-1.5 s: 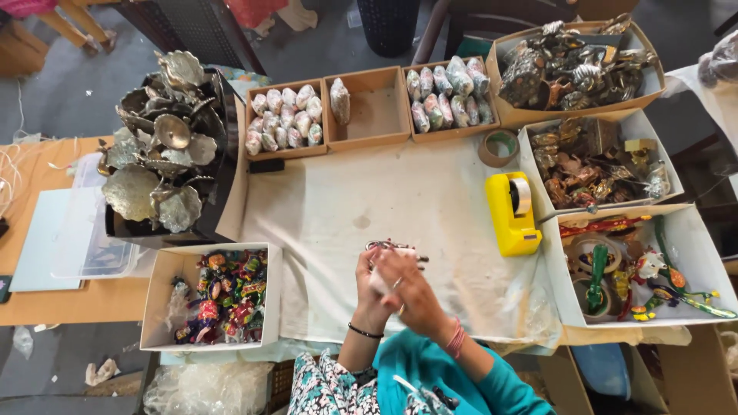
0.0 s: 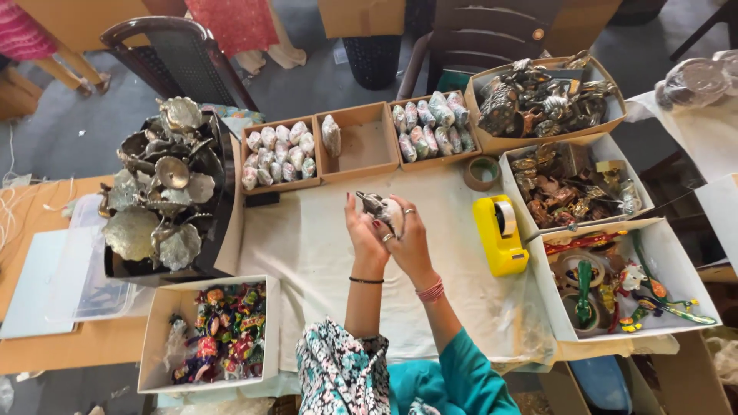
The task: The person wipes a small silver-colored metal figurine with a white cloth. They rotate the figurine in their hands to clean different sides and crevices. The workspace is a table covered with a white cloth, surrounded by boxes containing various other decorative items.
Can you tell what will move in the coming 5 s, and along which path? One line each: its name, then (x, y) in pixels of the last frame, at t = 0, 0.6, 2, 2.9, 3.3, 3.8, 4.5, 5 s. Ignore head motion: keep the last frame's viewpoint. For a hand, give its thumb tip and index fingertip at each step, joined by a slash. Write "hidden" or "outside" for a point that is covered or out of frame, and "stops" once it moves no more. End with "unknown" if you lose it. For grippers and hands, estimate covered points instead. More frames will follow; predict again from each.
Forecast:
silver metal swan figurine: (375, 210) (385, 230) (364, 227) (367, 218) (359, 222) (364, 222) (356, 228) (359, 220)
small white wiping cloth: (393, 216) (407, 229) (386, 218) (391, 216) (382, 224) (382, 222) (372, 217) (382, 218)
left hand: (349, 196)/(376, 197) (374, 224)/(394, 225) (358, 227)/(381, 217) (364, 227)/(376, 220) (354, 224)/(370, 222) (362, 226)/(378, 229) (352, 226)/(363, 235) (354, 223)/(365, 231)
right hand: (379, 219)/(391, 195) (394, 225)/(400, 218) (389, 257)/(385, 227) (387, 248)/(377, 234) (388, 251)/(376, 236) (387, 242)/(378, 222) (378, 230)/(374, 208) (389, 219)/(382, 206)

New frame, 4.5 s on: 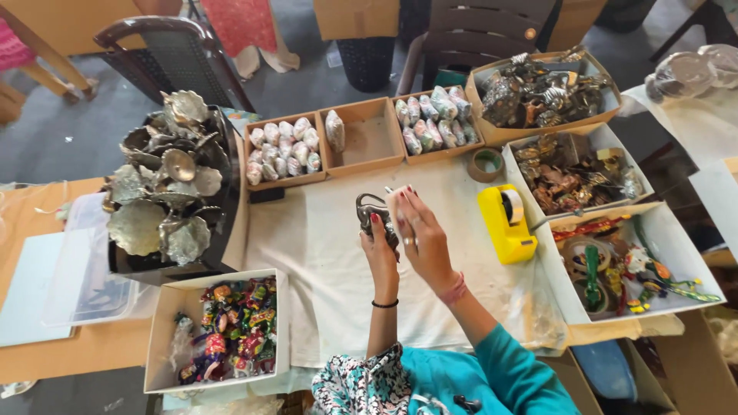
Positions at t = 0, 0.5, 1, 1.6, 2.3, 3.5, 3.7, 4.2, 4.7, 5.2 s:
silver metal swan figurine: (376, 219) (378, 212) (397, 217) (395, 217) (369, 210) (392, 214) (374, 215) (388, 215) (372, 214) (392, 214)
small white wiping cloth: (397, 204) (401, 208) (416, 205) (413, 199) (395, 213) (416, 195) (399, 213) (410, 192) (396, 213) (415, 199)
left hand: (373, 217)/(383, 226) (374, 214)/(384, 223) (389, 215)/(390, 216) (392, 220)/(393, 218) (368, 214)/(374, 216) (382, 214)/(386, 219) (375, 215)/(383, 216) stops
right hand: (403, 218)/(399, 195) (410, 209)/(401, 197) (425, 208)/(418, 197) (418, 203)/(411, 207) (400, 241)/(392, 231) (423, 212)/(420, 194) (405, 239)/(391, 222) (413, 212)/(408, 195) (403, 231)/(390, 219) (422, 214)/(417, 204)

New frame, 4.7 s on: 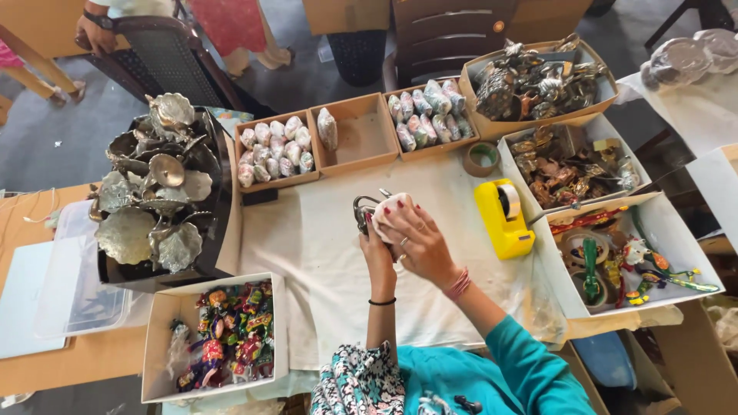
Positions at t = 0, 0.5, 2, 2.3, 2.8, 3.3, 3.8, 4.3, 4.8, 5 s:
silver metal swan figurine: (368, 216) (387, 216) (373, 217) (377, 220) (385, 214) (405, 224) (401, 223) (395, 222) (380, 224) (370, 219)
small white wiping cloth: (391, 214) (410, 199) (399, 211) (403, 204) (410, 220) (424, 209) (421, 210) (423, 213) (417, 211) (409, 227)
left hand: (368, 217)/(382, 220) (371, 216)/(387, 227) (366, 216)/(385, 228) (369, 216)/(381, 224) (365, 217)/(375, 224) (394, 220)/(396, 226) (394, 222)/(394, 220) (399, 223)/(381, 217) (372, 230)/(364, 218) (358, 227)/(354, 216)
right hand: (398, 233)/(385, 221) (417, 215)/(412, 205) (406, 231)/(404, 205) (409, 222)/(407, 193) (425, 210)/(414, 223) (423, 202)/(409, 209) (421, 206)/(413, 220) (420, 220)/(419, 211) (423, 222)/(423, 206) (411, 233)/(407, 215)

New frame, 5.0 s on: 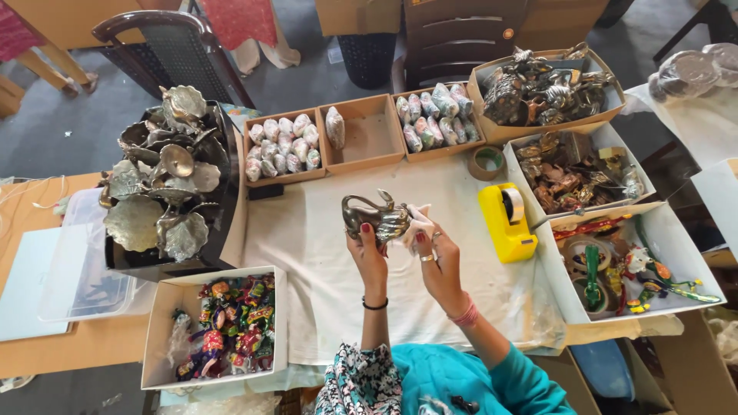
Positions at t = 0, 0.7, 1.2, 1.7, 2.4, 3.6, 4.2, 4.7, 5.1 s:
silver metal swan figurine: (376, 218) (380, 217) (377, 219) (390, 217) (396, 241) (379, 230) (374, 233) (398, 221) (386, 236)
small white wiping cloth: (415, 227) (412, 221) (408, 227) (420, 223) (408, 222) (392, 231) (388, 233) (418, 209) (408, 218)
left hand: (363, 225)/(360, 215) (370, 219)/(378, 223) (370, 225)/(365, 213) (375, 224)/(369, 210) (366, 219)/(409, 207) (351, 224)/(383, 202) (354, 234)/(373, 211) (358, 227)/(368, 216) (371, 229)/(380, 225)
right hand: (417, 233)/(414, 215) (406, 244)/(414, 210) (402, 251)/(409, 218) (416, 231)/(426, 202) (405, 245)/(399, 233) (397, 257)/(381, 233) (393, 260)/(383, 231) (406, 222)/(413, 214) (398, 223)/(406, 229)

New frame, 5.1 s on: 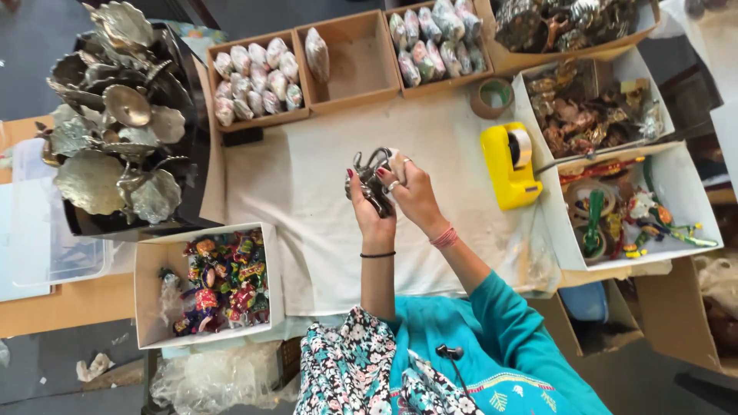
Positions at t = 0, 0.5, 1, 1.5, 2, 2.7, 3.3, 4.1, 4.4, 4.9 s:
silver metal swan figurine: (370, 182) (356, 181) (342, 182) (353, 177) (371, 177) (398, 202) (408, 213) (393, 219) (394, 220) (393, 212)
small white wiping cloth: (394, 164) (384, 177) (364, 196) (373, 187) (380, 178) (424, 210) (430, 221) (393, 201) stops
left hand: (353, 175)/(364, 170) (344, 172)/(371, 161) (331, 177)/(357, 169) (344, 174)/(361, 172) (343, 178)/(371, 170) (411, 200)/(390, 191) (410, 219)/(404, 197) (398, 218)/(385, 199) (392, 219)/(383, 201) (392, 216)/(380, 197)
right hand: (384, 170)/(393, 175) (375, 196)/(387, 162) (358, 229)/(375, 180) (363, 233)/(368, 189) (364, 226)/(368, 180) (423, 213)/(423, 198) (432, 234)/(434, 205) (402, 222)/(399, 209) (396, 223)/(398, 202) (399, 214)/(399, 200)

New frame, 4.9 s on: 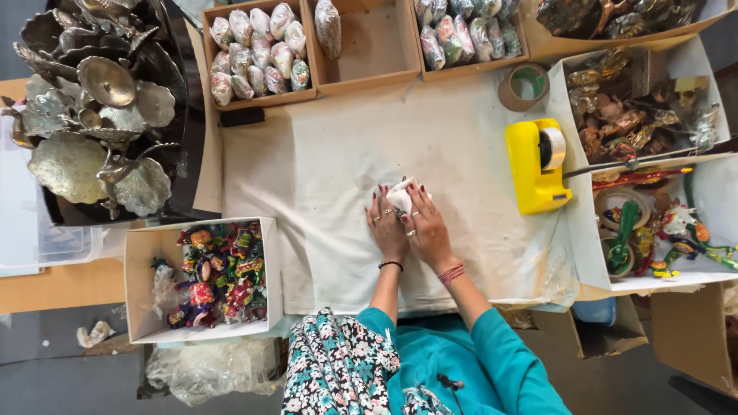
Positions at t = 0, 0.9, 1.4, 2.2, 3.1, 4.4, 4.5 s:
silver metal swan figurine: (399, 207) (396, 193) (395, 187) (396, 186) (397, 191) stops
small white wiping cloth: (400, 196) (402, 195) (397, 193) (400, 201) (400, 210) (413, 208) (406, 211)
right hand: (406, 216)/(408, 200) (406, 218)/(399, 194) (408, 216)/(398, 188) (401, 229)/(395, 203) (394, 231)/(397, 202) (409, 213)/(414, 194) (405, 219)/(414, 196)

